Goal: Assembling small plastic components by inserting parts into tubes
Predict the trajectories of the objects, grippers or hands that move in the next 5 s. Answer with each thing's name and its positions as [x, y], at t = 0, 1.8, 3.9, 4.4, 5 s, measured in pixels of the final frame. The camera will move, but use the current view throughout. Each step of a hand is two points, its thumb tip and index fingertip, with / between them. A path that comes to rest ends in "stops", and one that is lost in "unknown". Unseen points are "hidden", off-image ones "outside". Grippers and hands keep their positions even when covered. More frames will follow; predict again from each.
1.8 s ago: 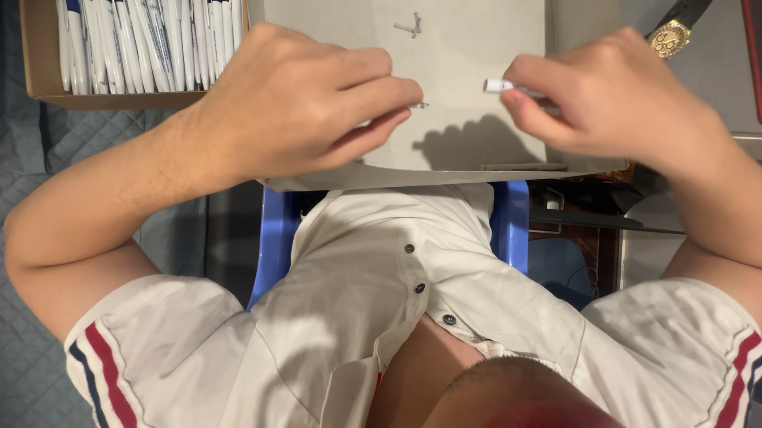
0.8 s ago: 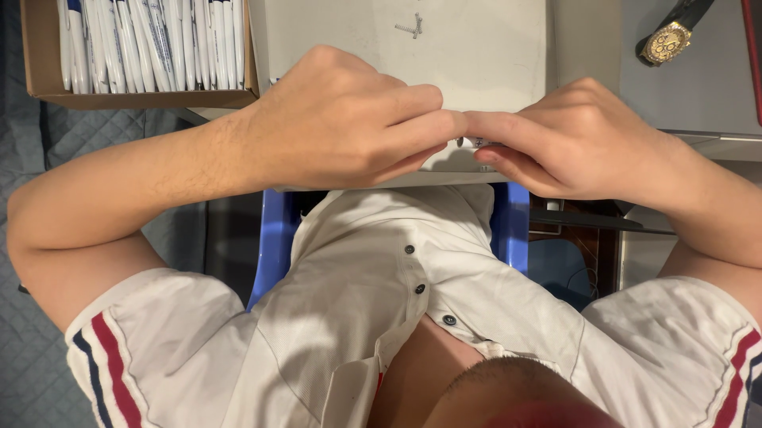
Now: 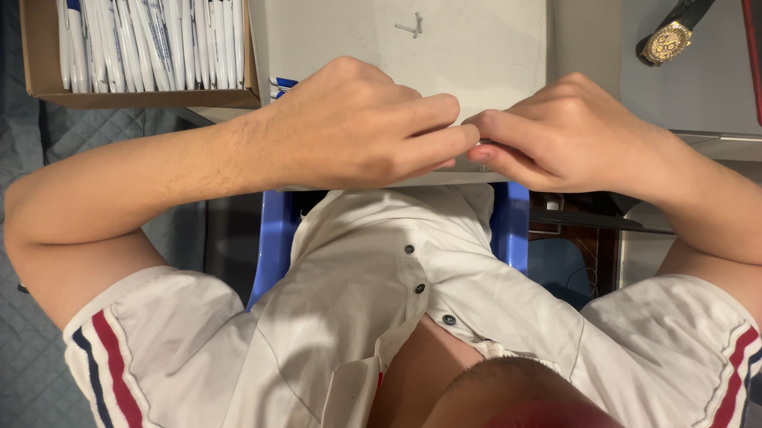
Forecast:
white pen barrel: [479, 144] hidden [423, 129] stops
left hand: [452, 129]/[443, 129] [419, 131]/[386, 118] [422, 132]/[410, 123] [422, 138]/[407, 129] [426, 133]/[383, 126]
right hand: [480, 145]/[495, 140] [617, 29]/[639, 39] unknown

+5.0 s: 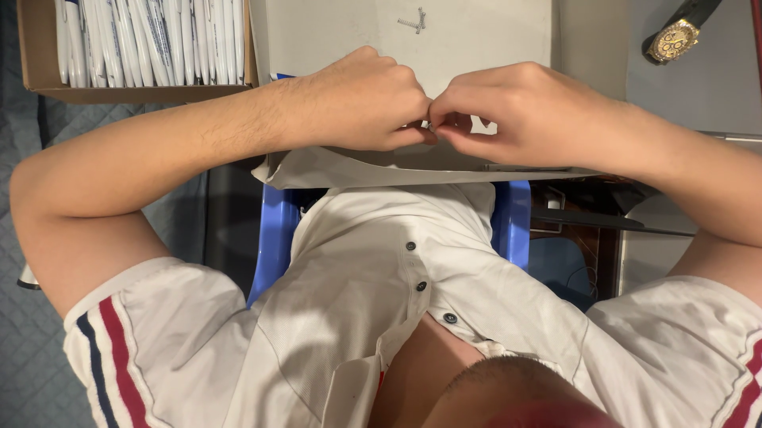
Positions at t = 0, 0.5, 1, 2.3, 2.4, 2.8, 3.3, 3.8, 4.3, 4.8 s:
white pen barrel: [425, 124] [423, 122] hidden hidden hidden hidden hidden hidden hidden [498, 114]
blue pen top with refill: hidden hidden hidden hidden hidden hidden hidden [345, 59] [423, 88] [428, 107]
left hand: [431, 131]/[388, 123] [425, 133]/[396, 121] [318, 73]/[317, 74] [291, 66]/[296, 81] [292, 67]/[296, 80] [294, 57]/[295, 71] [286, 61]/[289, 74] [331, 62]/[330, 39] [415, 90]/[416, 81] [416, 107]/[422, 96]
right hand: [447, 126]/[440, 129] [440, 123]/[438, 124] [435, 120]/[432, 108] [433, 115]/[433, 112] [434, 116]/[436, 113] [432, 122]/[435, 118] [433, 117]/[433, 116] [455, 86]/[441, 82] [453, 95]/[442, 78] [453, 110]/[447, 98]

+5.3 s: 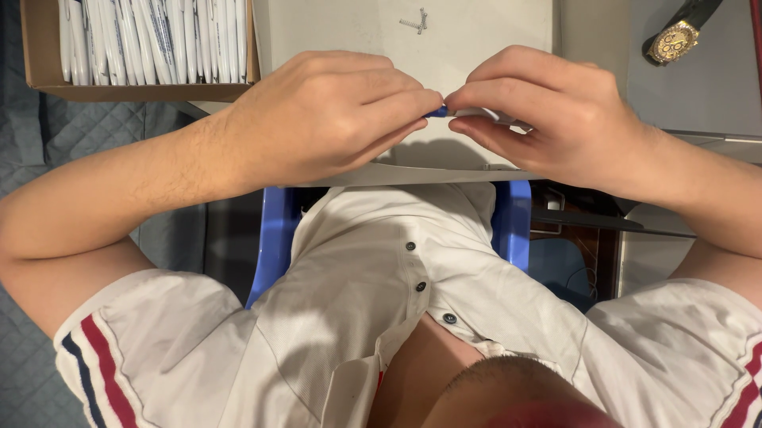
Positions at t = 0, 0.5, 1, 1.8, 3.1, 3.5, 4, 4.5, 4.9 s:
white pen barrel: [498, 118] [494, 121] [491, 129] [476, 142] [495, 143] [497, 144] [495, 123] [496, 130] [498, 139]
blue pen top with refill: [436, 112] [442, 118] [421, 128] [390, 142] [406, 147] [406, 144] [393, 131] [397, 135] [399, 142]
left hand: [424, 115]/[429, 104] [435, 118]/[429, 116] [439, 111]/[423, 124] [403, 152]/[406, 131] [430, 155]/[427, 132] [432, 153]/[431, 134] [419, 135]/[417, 122] [424, 145]/[422, 123] [429, 156]/[426, 130]
right hand: [449, 117]/[456, 102] [448, 127]/[462, 106] [448, 142]/[474, 117] [529, 129]/[523, 127] [564, 137]/[538, 156] [579, 147]/[544, 169] [522, 126]/[548, 101] [535, 128]/[535, 113] [548, 136]/[528, 133]

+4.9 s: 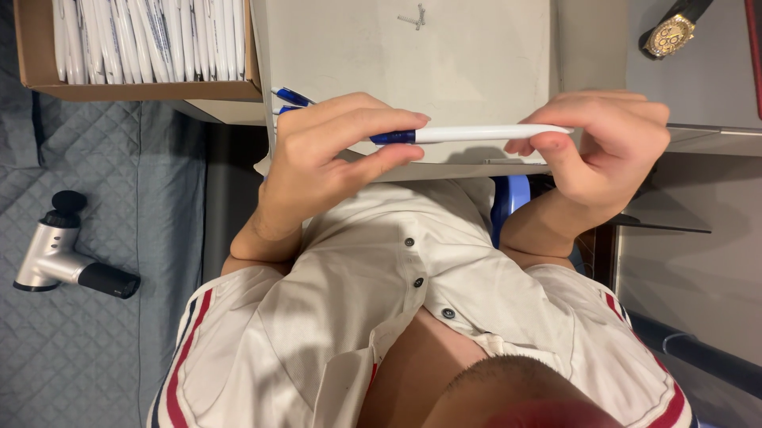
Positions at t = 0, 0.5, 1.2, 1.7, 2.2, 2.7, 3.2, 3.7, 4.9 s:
white pen barrel: [493, 132] [494, 137] [486, 119] [488, 121] [491, 130] [491, 135] [489, 132] [499, 117] [497, 125]
blue pen top with refill: [394, 137] [398, 139] [384, 125] [388, 126] [393, 133] [396, 136] [393, 135] [400, 128] [399, 130]
left hand: [425, 150]/[421, 124] [429, 155]/[425, 124] [406, 126]/[412, 120] [417, 137]/[419, 121] [425, 146]/[425, 128] [430, 147]/[430, 126] [430, 145]/[431, 120] [423, 140]/[424, 115] [425, 140]/[426, 120]
right hand: [543, 129]/[523, 126] [564, 134]/[537, 160] [525, 117]/[533, 101] [533, 115]/[529, 107] [545, 123]/[525, 130] [554, 132]/[539, 157] [546, 131]/[527, 143] [534, 110]/[535, 99] [544, 122]/[526, 123]

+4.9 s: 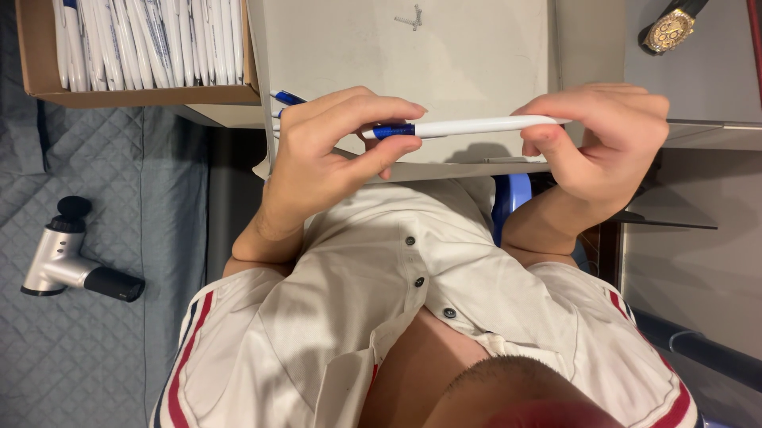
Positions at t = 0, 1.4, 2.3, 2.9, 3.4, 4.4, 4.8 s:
blue pen top with refill: [394, 130] [399, 124] [410, 125] [401, 123] stops
left hand: [419, 139]/[419, 119] [417, 136]/[420, 117] [406, 124]/[422, 117] [411, 124]/[419, 108] [413, 122]/[416, 108] [420, 125]/[424, 108] [420, 128]/[424, 109]
right hand: [537, 119]/[521, 121] [531, 108]/[525, 94] [524, 99]/[539, 89] [528, 93]/[531, 97] [517, 96]/[527, 96] [530, 117]/[517, 120] [538, 119]/[523, 132]

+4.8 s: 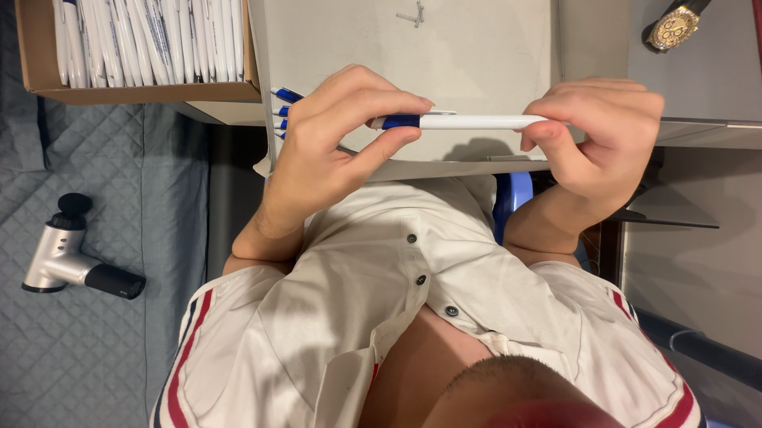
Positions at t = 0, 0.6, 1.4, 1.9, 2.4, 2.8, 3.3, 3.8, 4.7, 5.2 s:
white pen barrel: [494, 121] [495, 117] [480, 146] [481, 148] [480, 166] [487, 144] [482, 140] [348, 78] hidden hidden
blue pen top with refill: [401, 121] [403, 122] [402, 176] [403, 170] [407, 189] [408, 159] [413, 147] [227, 85] hidden hidden
left hand: [420, 126]/[425, 108] [423, 127]/[427, 102] [414, 191]/[426, 156] [417, 186]/[428, 157] [418, 202]/[425, 178] [411, 182]/[419, 148] [404, 158]/[412, 136] [213, 89]/[225, 63] outside outside/[77, 16]
right hand: [540, 117]/[525, 130] [540, 116]/[521, 122] [529, 131]/[521, 110] [525, 138]/[520, 119] [522, 156]/[514, 134] [531, 141]/[530, 119] [534, 139]/[526, 127] [532, 117]/[522, 114] [557, 95]/[546, 124] [555, 96]/[547, 126]

